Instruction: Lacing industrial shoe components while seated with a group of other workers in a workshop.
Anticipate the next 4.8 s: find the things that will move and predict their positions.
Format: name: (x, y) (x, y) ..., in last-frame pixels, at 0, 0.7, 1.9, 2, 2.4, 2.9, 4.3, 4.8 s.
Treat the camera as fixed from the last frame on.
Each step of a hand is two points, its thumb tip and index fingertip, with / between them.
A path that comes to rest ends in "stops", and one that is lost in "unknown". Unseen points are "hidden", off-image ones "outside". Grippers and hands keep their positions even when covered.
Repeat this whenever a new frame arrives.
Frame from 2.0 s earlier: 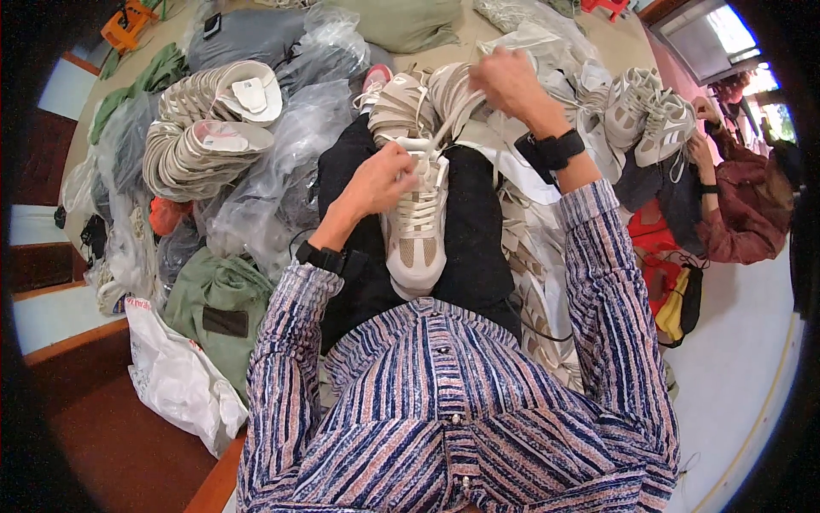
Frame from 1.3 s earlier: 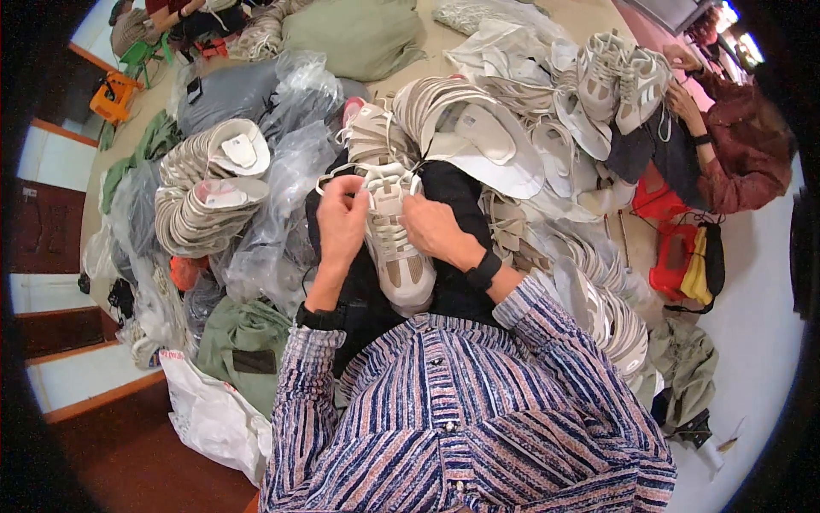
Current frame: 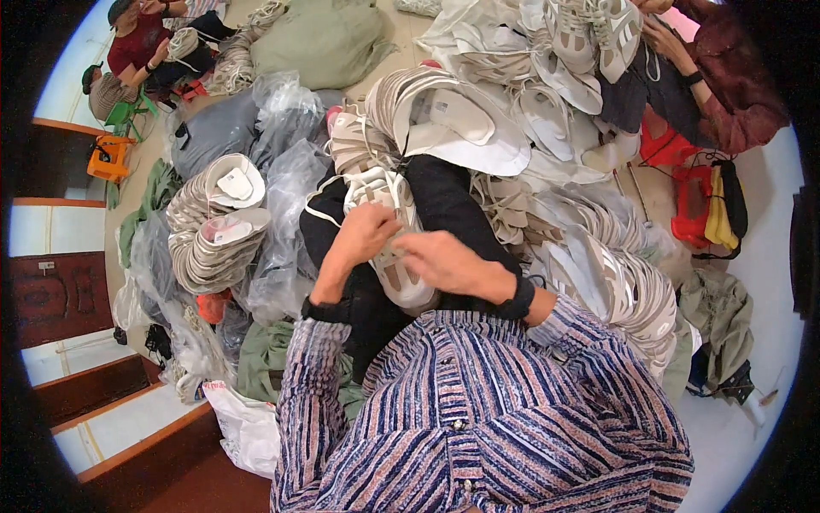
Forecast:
beige and white sneaker upper: (395, 244) (393, 236) (410, 234) (388, 238) (397, 239) (380, 219) (398, 232) (393, 238)
white shoelace: (389, 233) (407, 273) (431, 211) (382, 219) (377, 204) (363, 201) (395, 241) (390, 270)
left hand: (399, 226)/(388, 230) (417, 233)/(403, 239) (381, 218)/(376, 206) (372, 220)/(369, 204) (368, 230)/(364, 226) (340, 215)/(341, 206) (366, 233)/(371, 245) (406, 336)/(405, 336)
right hand: (411, 254)/(402, 241) (417, 358)/(417, 348) (489, 182)/(487, 173) (422, 220)/(422, 213) (381, 229)/(379, 217) (381, 230)/(388, 224) (393, 319)/(408, 305) (397, 252)/(410, 256)

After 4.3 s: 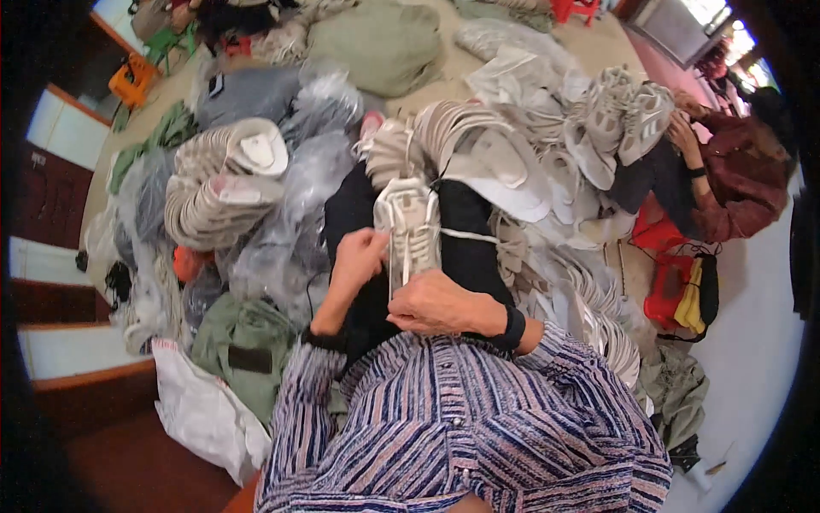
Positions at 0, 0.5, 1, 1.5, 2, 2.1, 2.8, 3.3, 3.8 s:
white shoelace: (410, 250) (402, 275) (405, 288) (375, 242) (418, 232) (417, 231) (406, 240) stops
left hand: (383, 237)/(382, 249) (408, 338)/(405, 337) (420, 358)/(410, 358) (257, 265)/(265, 261) (399, 240)/(397, 234) (400, 236)/(396, 232) (397, 241)/(388, 234) (402, 250)/(393, 252) (402, 251)/(402, 246)
right hand: (394, 321)/(409, 311) (411, 260)/(419, 268) (396, 261)/(409, 271) (396, 233)/(396, 218) (443, 151)/(442, 146) (446, 163)/(444, 156) (417, 237)/(418, 229) (420, 237)/(425, 226) (417, 226)/(417, 215)

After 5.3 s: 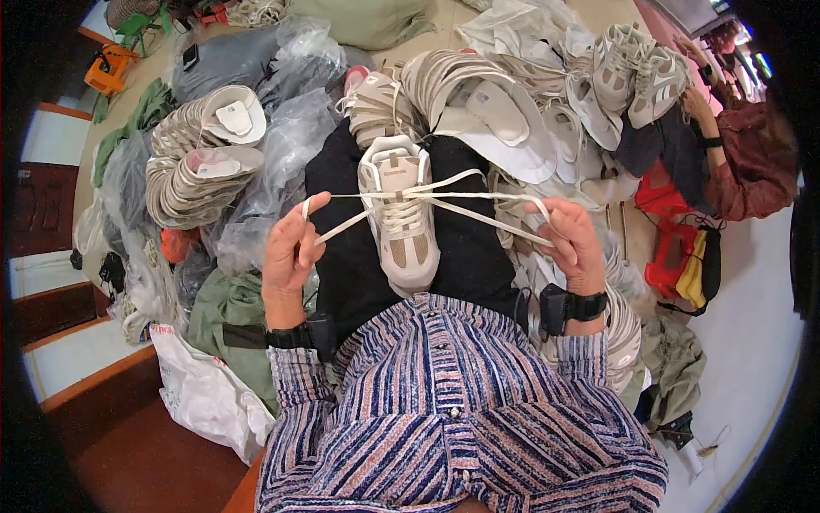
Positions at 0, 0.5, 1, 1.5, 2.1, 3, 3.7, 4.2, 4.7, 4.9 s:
white shoelace: (410, 198) (402, 208) (402, 205) (425, 205) (424, 196) (397, 283) (398, 229) (355, 181) (377, 199) (388, 202)
left hand: (286, 217)/(310, 211) (190, 252)/(180, 237) (353, 185)/(336, 159) (419, 211)/(409, 205) (428, 210)/(409, 208) (438, 246)/(446, 245) (395, 250)/(414, 256) (260, 91)/(272, 63) (348, 201)/(349, 190) (369, 184)/(373, 171)
right hand: (581, 208)/(557, 205) (621, 211)/(619, 204) (443, 216)/(437, 211) (443, 220)/(436, 216) (398, 255)/(399, 246) (418, 381)/(411, 365) (440, 227)/(432, 228) (485, 180)/(487, 159) (402, 212)/(398, 207) (401, 213)/(400, 206)

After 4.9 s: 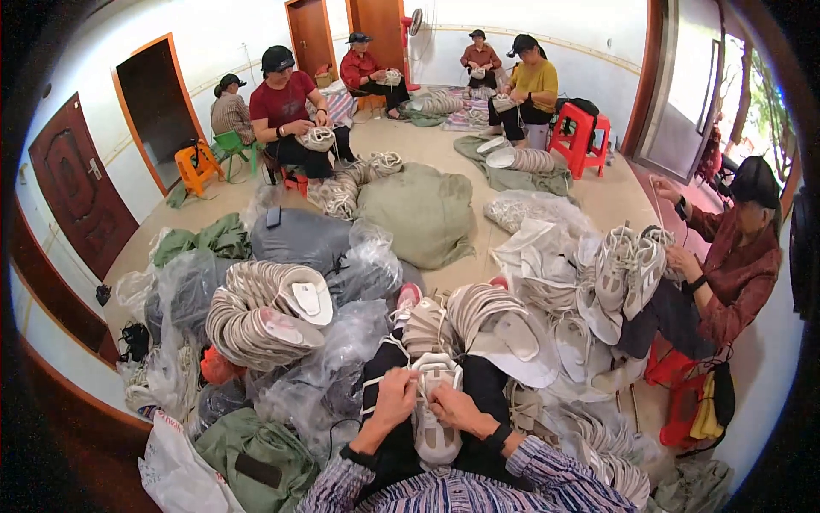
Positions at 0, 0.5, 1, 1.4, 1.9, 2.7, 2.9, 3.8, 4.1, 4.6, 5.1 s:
beige and white sneaker upper: (436, 410) (434, 408) (436, 407) (436, 406) (435, 393) (441, 407) (441, 407) (438, 400) (435, 409) (429, 400) (439, 407)
white shoelace: (423, 395) (434, 404) (431, 397) (443, 409) (415, 403) (489, 427) (494, 433) (467, 373) (436, 413) (422, 413) (444, 430)
left hand: (412, 379)/(416, 370) (434, 378)/(437, 375) (419, 390)/(432, 386) (436, 417)/(438, 411) (449, 446)/(459, 434) (471, 471)/(466, 470) (470, 470)/(474, 464) (448, 398)/(440, 395) (433, 425)/(429, 420) (448, 408)/(435, 405) (430, 465)/(435, 466)
right hand: (432, 404)/(432, 399) (445, 412)/(447, 411) (434, 412)/(440, 410) (454, 406)/(452, 413) (428, 409)/(436, 413) (537, 462)/(530, 462) (556, 463)/(548, 463) (511, 273)/(509, 267) (447, 414)/(442, 408) (426, 434)/(426, 429) (460, 411)/(456, 411)

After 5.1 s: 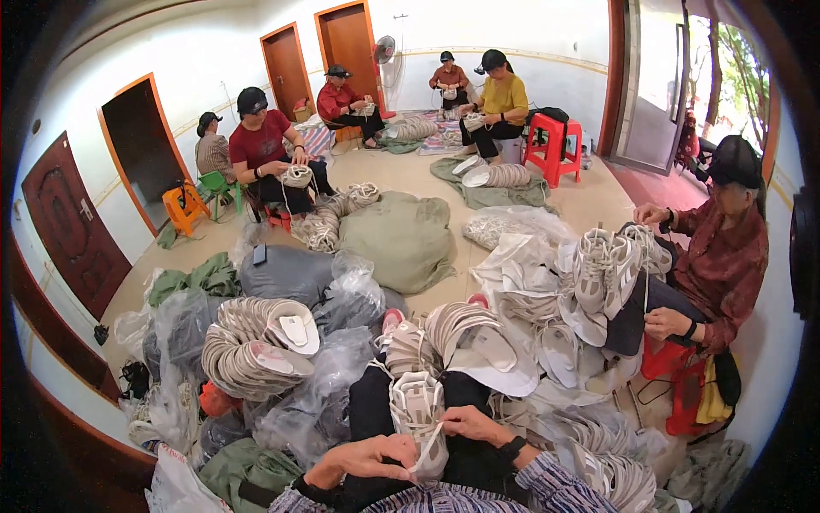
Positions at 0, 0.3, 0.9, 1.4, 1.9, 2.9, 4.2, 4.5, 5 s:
white shoelace: (427, 446) (481, 444) (394, 460) (507, 421) (417, 424) (419, 430) (428, 434) stops
left hand: (409, 477)/(415, 478) (416, 479)/(425, 478) (330, 496)/(347, 506) (419, 414)/(430, 399) (399, 431)/(401, 426) (415, 435)/(415, 432) (419, 442)/(430, 431) (408, 426)/(414, 422) (392, 424)/(397, 423)
right hand: (443, 428)/(441, 428) (542, 449)/(543, 449) (452, 429)/(450, 439) (637, 396)/(630, 403) (433, 432)/(432, 428) (422, 430)/(429, 432) (429, 451)/(429, 456) (443, 454)/(442, 458) (466, 446)/(467, 454)

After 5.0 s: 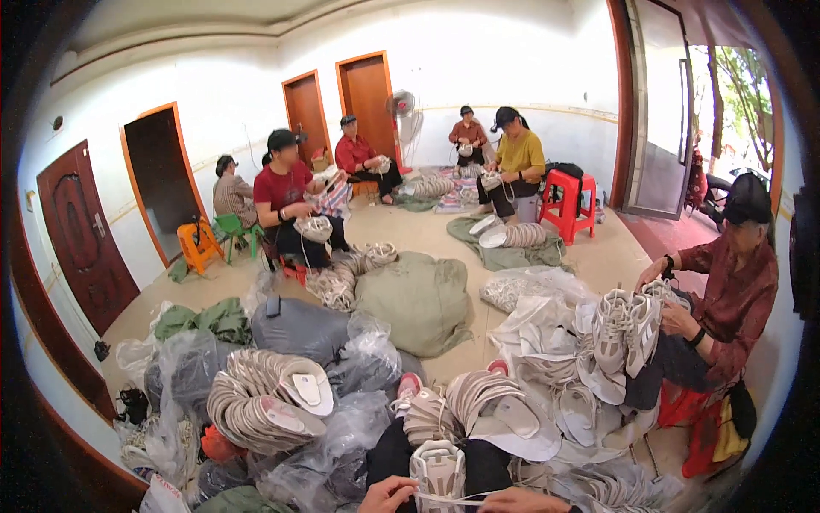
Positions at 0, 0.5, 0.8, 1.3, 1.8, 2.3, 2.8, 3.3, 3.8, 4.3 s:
beige and white sneaker upper: (439, 485) (435, 483) (440, 480) (429, 479) (428, 479) (440, 489) (439, 486) (439, 491) (460, 493) (455, 469)
white shoelace: (448, 500) (465, 493) (464, 494) (463, 497) (459, 494) (453, 491) (462, 488) (492, 485) (500, 476) (494, 468)
left hand: (413, 488)/(417, 487) (441, 492)/(442, 487) (449, 490)/(449, 486) (441, 492)/(441, 489) (440, 489)/(440, 486) (442, 484)/(442, 480) (441, 483)/(441, 479) (460, 489)/(462, 483) (487, 499)/(494, 498) (497, 512)/(507, 509)
right hand: (487, 508)/outside (531, 468)/(532, 460) (455, 272)/(462, 237) (420, 316)/(423, 282) (450, 403)/(440, 395) (460, 498)/(460, 491) (481, 492)/(491, 490) (581, 462)/(582, 460) (594, 285)/(600, 263) (599, 216)/(601, 220)

